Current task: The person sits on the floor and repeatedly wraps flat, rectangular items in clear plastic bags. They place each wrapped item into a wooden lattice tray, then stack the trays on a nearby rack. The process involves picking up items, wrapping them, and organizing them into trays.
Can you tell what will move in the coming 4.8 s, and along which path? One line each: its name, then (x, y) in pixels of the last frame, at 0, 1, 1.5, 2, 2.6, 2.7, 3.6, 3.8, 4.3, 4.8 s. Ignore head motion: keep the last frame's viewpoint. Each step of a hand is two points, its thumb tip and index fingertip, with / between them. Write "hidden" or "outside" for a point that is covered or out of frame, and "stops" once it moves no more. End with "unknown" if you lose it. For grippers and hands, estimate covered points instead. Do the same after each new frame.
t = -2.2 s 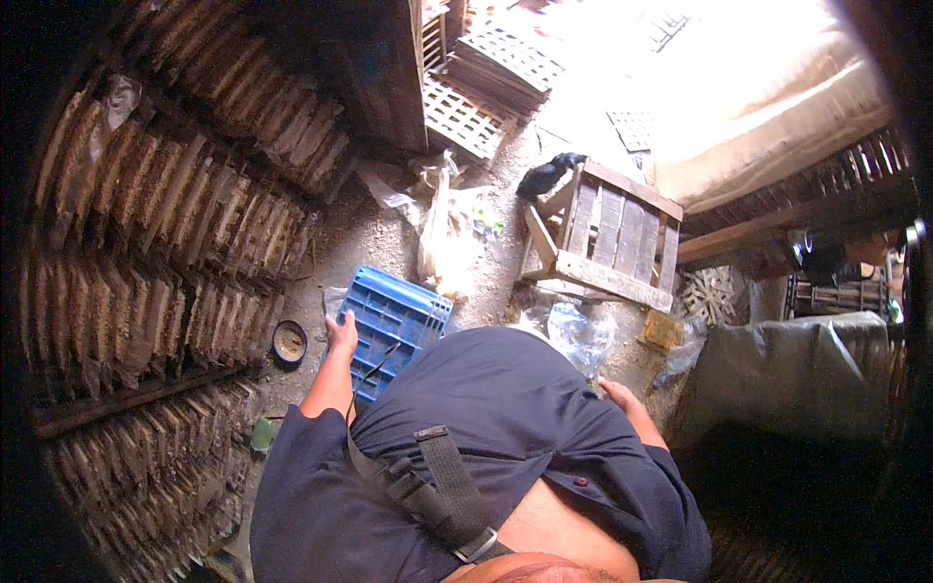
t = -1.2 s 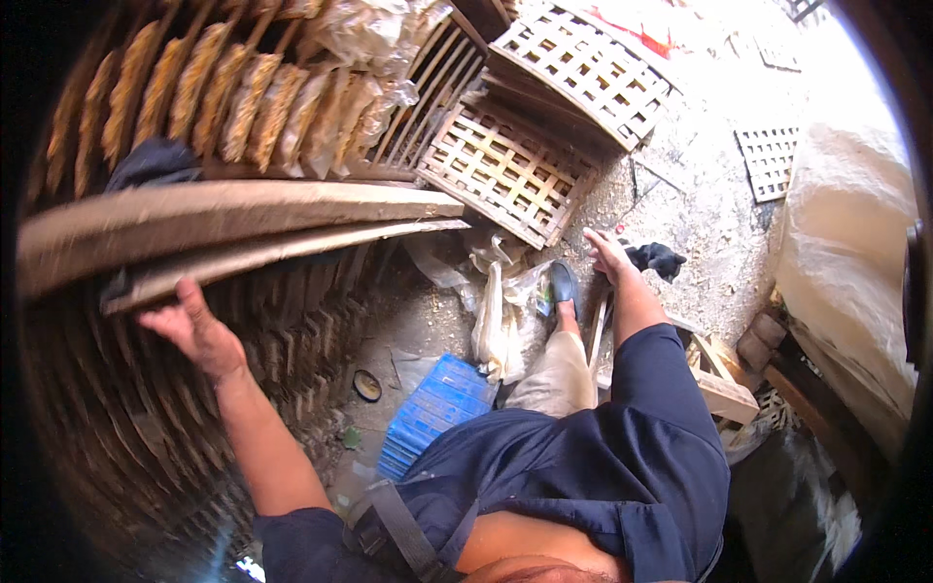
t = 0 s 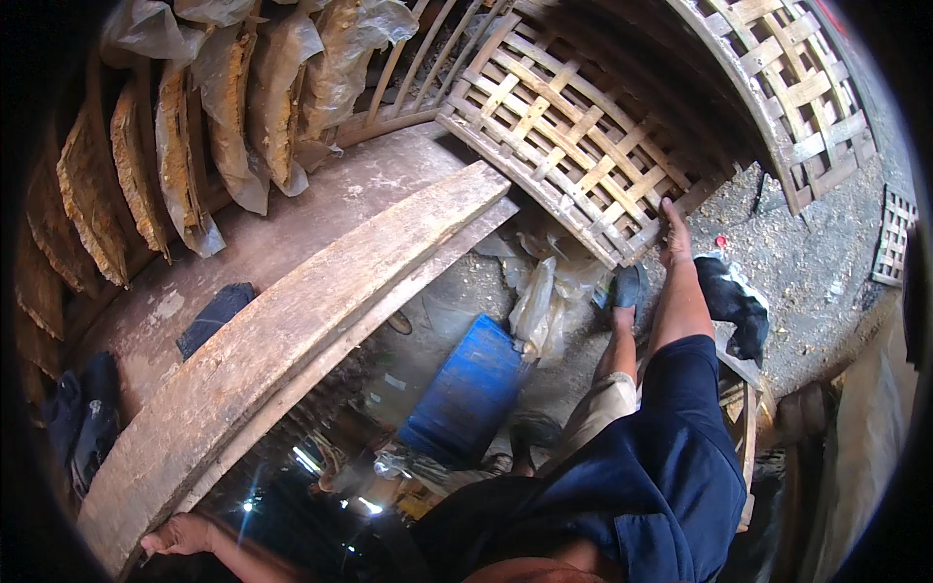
bundle of wooden lattice trays: (561, 143) (584, 150) (676, 295) (629, 240) (657, 394) (657, 405) (406, 450) (376, 473) (367, 525) (389, 532)
left hand: (146, 521)/(139, 523) (146, 513)/(144, 512) (147, 521)/(136, 528) (146, 512)/(139, 520) (361, 495)/(328, 496) (401, 487)/(373, 490) (534, 503)/(540, 502) (571, 505)/(574, 501) stops
right hand: (668, 200)/(660, 200) (663, 213)/(671, 221) (730, 338)/(732, 332) (674, 245)/(705, 258) (733, 396)/(761, 366) (725, 413)/(764, 380) (382, 473)/(382, 450) (351, 496)/(346, 476) (355, 543)/(351, 531) (372, 548)/(372, 539)

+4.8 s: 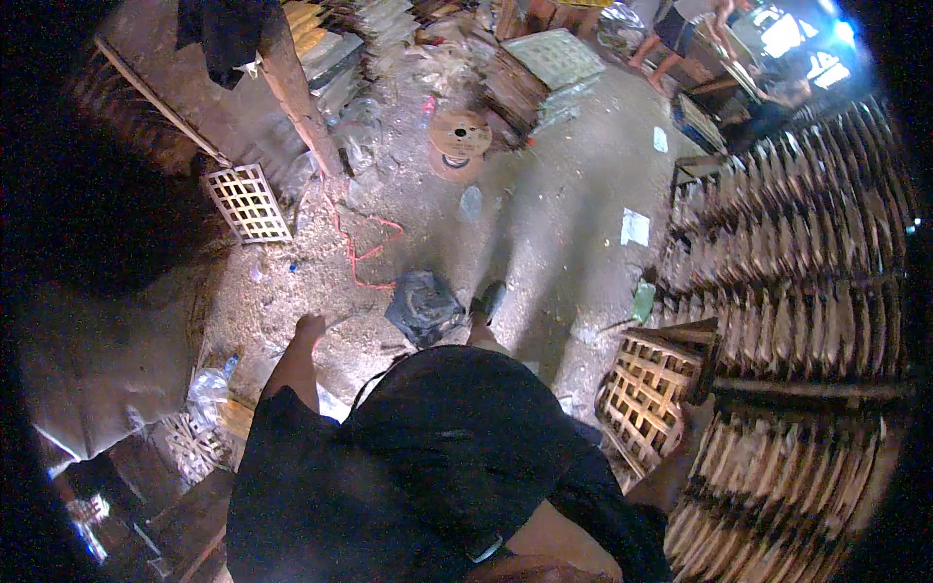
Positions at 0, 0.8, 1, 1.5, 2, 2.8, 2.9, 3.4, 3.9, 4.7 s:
bundle of wooden lattice trays: (650, 394) (606, 186) (603, 207) (592, 186) (606, 131) (587, 110) stops
wooden lattice tray: hidden hidden hidden hidden hidden hidden hidden hidden (605, 157) (549, 60)
left hand: (320, 321)/(316, 325) (348, 240)/(344, 244) (367, 196)/(364, 203) (404, 148)/(400, 153) (455, 43)/(454, 47) (509, 101)/(504, 111) (497, 105)/(491, 113) (521, 63)/(528, 52) (514, 50)/(516, 43) (513, 46)/(516, 45)
right hand: (713, 388)/(701, 387) (633, 197)/(635, 212) (625, 217)/(635, 233) (612, 187)/(623, 198) (615, 134)/(624, 145) (588, 106)/(602, 124) (585, 107)/(600, 125) (576, 99)/(595, 121) (616, 131)/(617, 134) (527, 66)/(528, 55)

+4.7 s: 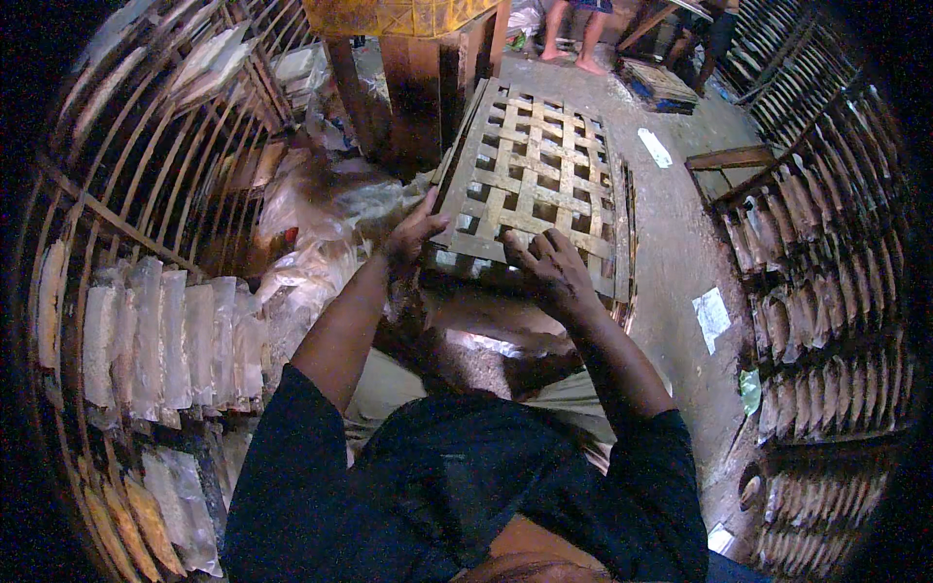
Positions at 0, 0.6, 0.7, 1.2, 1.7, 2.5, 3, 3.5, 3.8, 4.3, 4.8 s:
clear plastic sheet: hidden (330, 275) (333, 292) (340, 274) (334, 192) (391, 179) (358, 192) (353, 95) (445, 45) (561, 101) (539, 165)
left hand: (447, 220)/(440, 192) (330, 268)/(329, 270) (331, 299)/(329, 300) (337, 259)/(338, 262) (336, 117)/(342, 120) (319, 147)/(320, 140) (279, 169)/(280, 162) outside outside (461, 142)/(462, 135) (439, 212)/(442, 198)
right hand: (521, 266)/(510, 239) (539, 278)/(545, 248) (537, 273)/(544, 245) (543, 285)/(548, 255) (420, 177)/(417, 131) (475, 107)/(466, 98) (449, 146)/(439, 141) (524, 41)/(502, 35) (624, 3)/outside (698, 190)/(651, 176) (619, 253)/(614, 233)

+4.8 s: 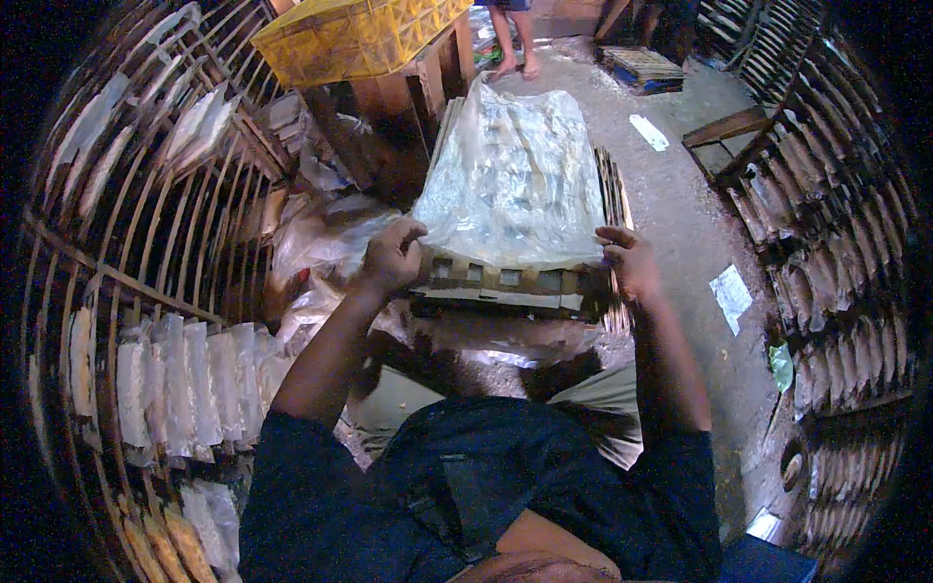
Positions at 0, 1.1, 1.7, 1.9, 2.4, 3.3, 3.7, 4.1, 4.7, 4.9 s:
wooden lattice tray: hidden (663, 224) (665, 238) (671, 251) (783, 188) (470, 202) (471, 190) (451, 186) (526, 261) (526, 261)
clear plastic sheet: (513, 178) (524, 203) (524, 203) (524, 203) (524, 203) hidden hidden hidden hidden hidden
left hand: (419, 241)/(421, 228) (407, 280)/(400, 260) (411, 279)/(398, 263) (401, 277)/(384, 259) (490, 255)/(475, 204) (423, 279)/(402, 248) (429, 281)/(407, 248) (431, 280)/(410, 248) (387, 335)/(388, 332) (408, 333)/(409, 333)
right hand: (609, 252)/(602, 232) (620, 263)/(629, 265) (658, 266)/(669, 262) (674, 281)/(676, 281) (760, 284)/(768, 272) (559, 286)/(562, 291) (567, 309)/(556, 289) (541, 260)/(545, 231) (531, 263)/(528, 221) (544, 271)/(540, 225)

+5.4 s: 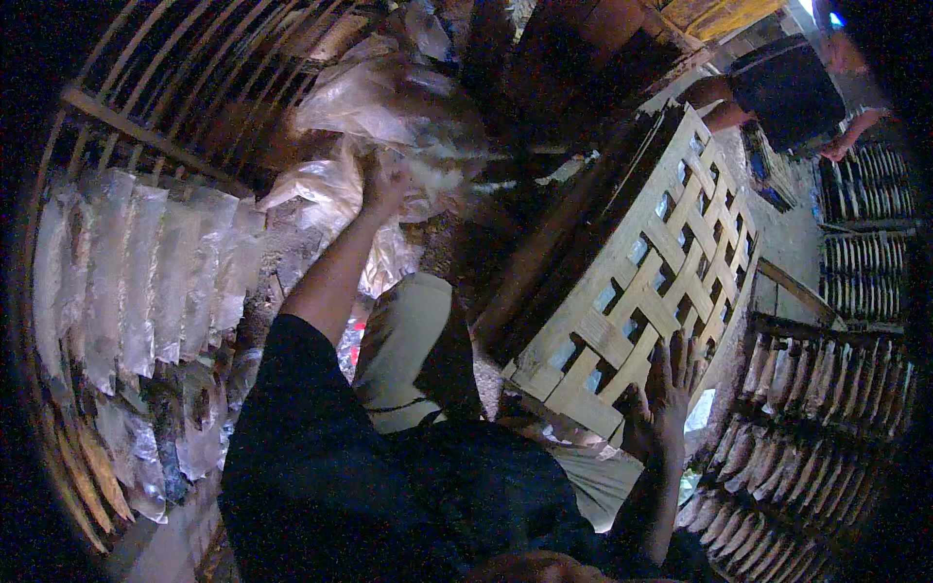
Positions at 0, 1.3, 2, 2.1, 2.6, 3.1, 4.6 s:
clear plastic sheet: (401, 175) (739, 421) (755, 556) (744, 568) (785, 497) (737, 476) (802, 346)
right hand: (635, 384)/(664, 339) (854, 417)/(852, 390) unknown

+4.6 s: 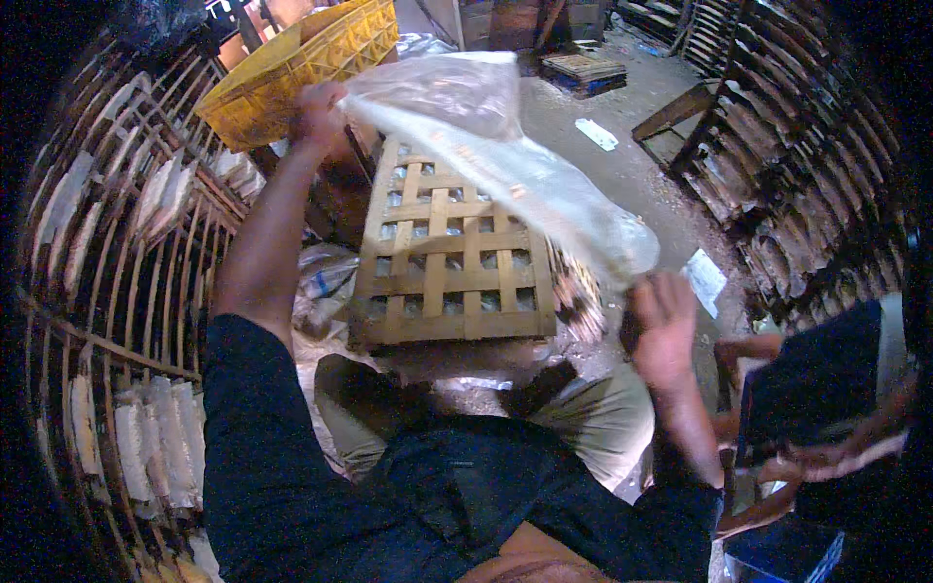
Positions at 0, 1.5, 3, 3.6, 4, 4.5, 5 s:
wooden lattice tray: hidden (600, 243) (690, 177) (544, 132) (453, 154) (446, 228) (450, 235)
clear plastic sheet: (488, 146) (456, 241) (460, 242) (419, 250) (419, 250) hidden hidden
left hand: (338, 103)/(340, 91) (466, 236)/(435, 198) (454, 319)/(429, 272) (480, 263)/(445, 221) (266, 243)/(325, 201) (381, 300)/(362, 276) (378, 304)/(360, 279)
right hand: (640, 303)/(638, 287) (554, 323)/(553, 320) (730, 235)/(726, 230) (614, 241)/(605, 214) (565, 286)/(539, 253) (519, 332)/(501, 305) (482, 299)/(479, 264)

